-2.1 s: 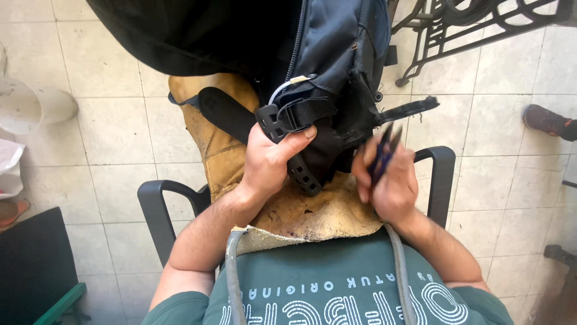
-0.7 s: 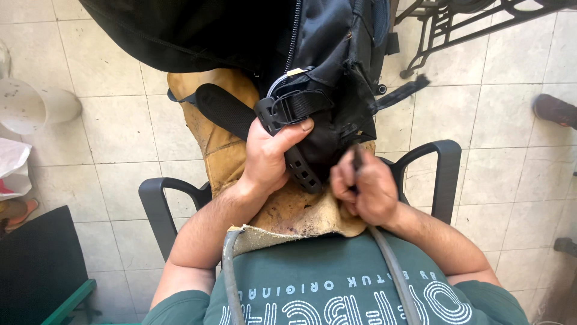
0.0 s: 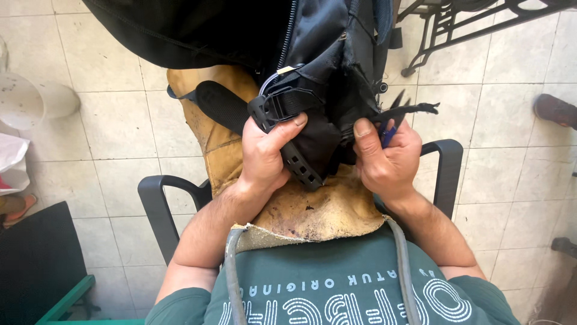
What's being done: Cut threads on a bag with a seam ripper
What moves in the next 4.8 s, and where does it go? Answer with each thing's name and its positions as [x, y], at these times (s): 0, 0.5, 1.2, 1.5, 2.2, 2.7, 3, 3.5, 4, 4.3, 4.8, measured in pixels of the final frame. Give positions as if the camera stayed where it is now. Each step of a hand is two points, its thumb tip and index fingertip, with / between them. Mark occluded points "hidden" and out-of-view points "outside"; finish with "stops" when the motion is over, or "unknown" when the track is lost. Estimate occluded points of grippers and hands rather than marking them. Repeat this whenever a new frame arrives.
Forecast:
black backpack: [290, 61] [295, 63] [298, 64] [300, 64] [301, 67] [295, 64] [293, 63] [298, 64] [297, 65] [301, 68] [301, 69]
blue-handled thread snips: [392, 124] [381, 152] [355, 180] [352, 170] [357, 158] [383, 124] [392, 126] [382, 122] [373, 179] [353, 177] [349, 173]
left hand: [305, 112]/[298, 101] [306, 113]/[302, 104] [313, 116]/[310, 108] [314, 117]/[311, 109] [320, 125]/[315, 112] [316, 118]/[309, 107] [306, 114]/[298, 105] [332, 163]/[319, 107] [324, 141]/[316, 119] [329, 139]/[320, 118] [330, 140]/[321, 122]
right hand: [359, 121]/[361, 128] [388, 147]/[358, 161] [364, 164]/[343, 196] [363, 155]/[344, 189] [370, 147]/[357, 184] [359, 126]/[358, 137] [368, 124]/[369, 135] [355, 123]/[354, 134] [400, 165]/[359, 197] [361, 165]/[342, 199] [356, 158]/[341, 194]

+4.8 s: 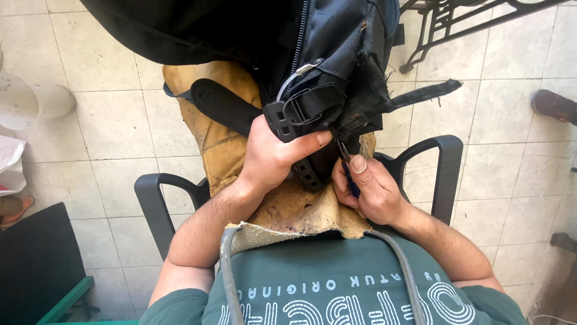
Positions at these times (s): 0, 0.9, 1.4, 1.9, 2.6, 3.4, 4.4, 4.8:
blue-handled thread snips: [348, 169] [342, 157] [342, 152] [371, 134] [384, 122] [346, 172] [341, 159] [343, 161]
left hand: [328, 135]/[319, 118] [326, 131]/[321, 115] [327, 135]/[322, 117] [330, 136]/[321, 117] [315, 129]/[304, 110] [317, 130]/[312, 114] stops
right hand: [355, 154]/[340, 191] [349, 145]/[340, 184] [351, 139]/[347, 181] [343, 132]/[362, 136] [356, 121]/[360, 135] [355, 158]/[335, 194] [348, 147]/[338, 182] [351, 145]/[344, 185]

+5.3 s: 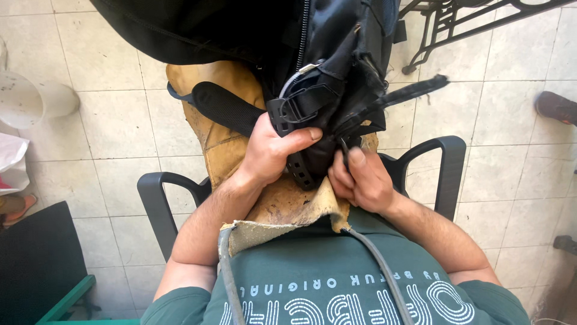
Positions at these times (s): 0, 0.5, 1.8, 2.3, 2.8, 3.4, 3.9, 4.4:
black backpack: [302, 63] [300, 60] [288, 46] [293, 44] [299, 44] [293, 46] stops
blue-handled thread snips: [346, 156] [411, 128] [428, 78] [424, 79] [429, 79] [377, 132] [355, 126] [343, 125]
left hand: [318, 134]/[317, 119] [320, 134]/[318, 118] [270, 122]/[287, 94] [261, 122]/[292, 99] [273, 126]/[286, 117] [296, 125]/[304, 116] [277, 115]/[282, 111] [310, 145]/[301, 122]
right hand: [354, 144]/[350, 186] [366, 127]/[373, 112] [384, 85]/[384, 87] [384, 89]/[384, 91] [389, 84]/[387, 87] [346, 118]/[344, 94] [334, 127]/[336, 110] [326, 126]/[331, 114]

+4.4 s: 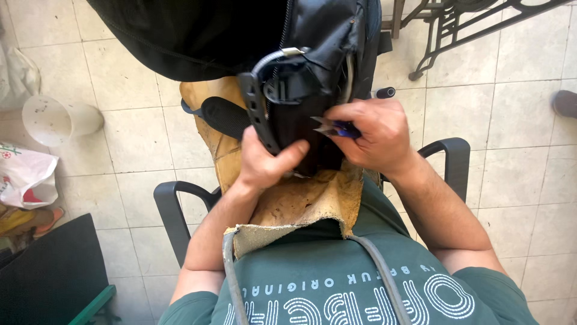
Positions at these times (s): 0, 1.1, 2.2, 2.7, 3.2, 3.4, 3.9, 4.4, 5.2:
black backpack: [287, 60] [286, 68] [289, 70] [286, 71] [285, 71] [285, 71] [287, 72] stops
blue-handled thread snips: [337, 128] [374, 149] [349, 168] [347, 132] [357, 133] [355, 179] [344, 181] [339, 172] [364, 139]
left hand: [309, 149]/[300, 128] [302, 143]/[296, 139] [310, 144]/[305, 138] [305, 143]/[297, 143] [302, 140]/[296, 141] [303, 141]/[297, 140] [306, 141]/[301, 141] [310, 146]/[306, 144] [307, 150]/[303, 147]
right hand: [321, 130]/[325, 119] [418, 153]/[361, 145] [355, 152]/[336, 182] [325, 130]/[340, 140] [340, 130]/[346, 140] [367, 152]/[344, 183] [350, 160]/[338, 195] [344, 151]/[334, 185] [353, 159]/[355, 168]

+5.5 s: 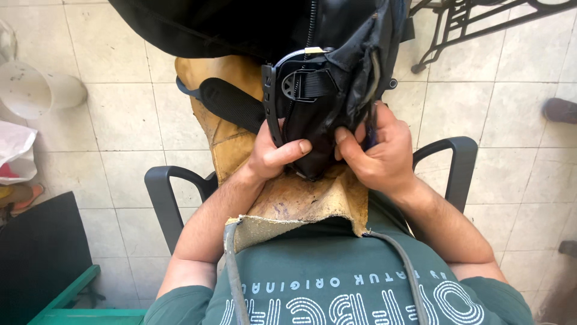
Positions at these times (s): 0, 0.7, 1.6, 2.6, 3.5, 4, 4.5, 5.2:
black backpack: [305, 56] [302, 52] [289, 5] outside [286, 3] [289, 6] [295, 6] [293, 9]
blue-handled thread snips: [371, 128] [409, 128] [374, 162] [379, 126] [397, 96] [395, 93] [390, 95] [388, 96]
left hand: [321, 142]/[317, 138] [309, 140]/[310, 123] [252, 62]/[282, 64] [238, 54]/[254, 54] [254, 49]/[263, 49] [285, 30]/[291, 31] [222, 28]/[219, 13] [344, 105]/[346, 94]
right hand: [333, 130]/[353, 141] [370, 126]/[378, 143] [371, 148]/[348, 113] [373, 101]/[358, 83] [368, 79]/[376, 86] [363, 86]/[372, 95] [360, 87]/[370, 94] [355, 86]/[368, 96]

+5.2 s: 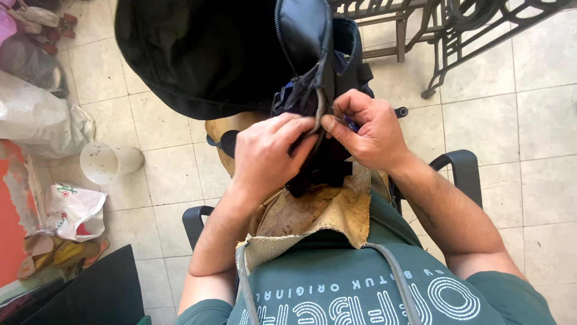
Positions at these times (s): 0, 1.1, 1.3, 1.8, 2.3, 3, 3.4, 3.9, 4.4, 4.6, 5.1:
black backpack: [263, 77] [257, 79] [249, 79] [240, 84] [235, 98] [247, 95] [235, 101] [238, 100] [246, 101] stops
blue-handled thread snips: [348, 123] [354, 125] [360, 116] [349, 83] [325, 118] [379, 72] [374, 82] [345, 115] [344, 90] [349, 94] hidden
left hand: [315, 135]/[313, 127] [315, 137]/[310, 120] [310, 115]/[307, 98] [308, 87]/[304, 84] [312, 95]/[310, 98] [325, 101]/[318, 107] [310, 99]/[317, 91] [305, 103]/[314, 112] [315, 110]/[316, 114] [317, 110]/[323, 107] [319, 111]/[326, 111]
right hand: [320, 119]/[333, 125] [331, 121]/[338, 123] [339, 114]/[347, 108] [340, 95]/[349, 68] [328, 127]/[337, 107] [357, 84]/[359, 82] [362, 92]/[373, 63] [339, 124]/[351, 107] [376, 92]/[367, 111] [369, 80]/[382, 107] [358, 92]/[364, 108]

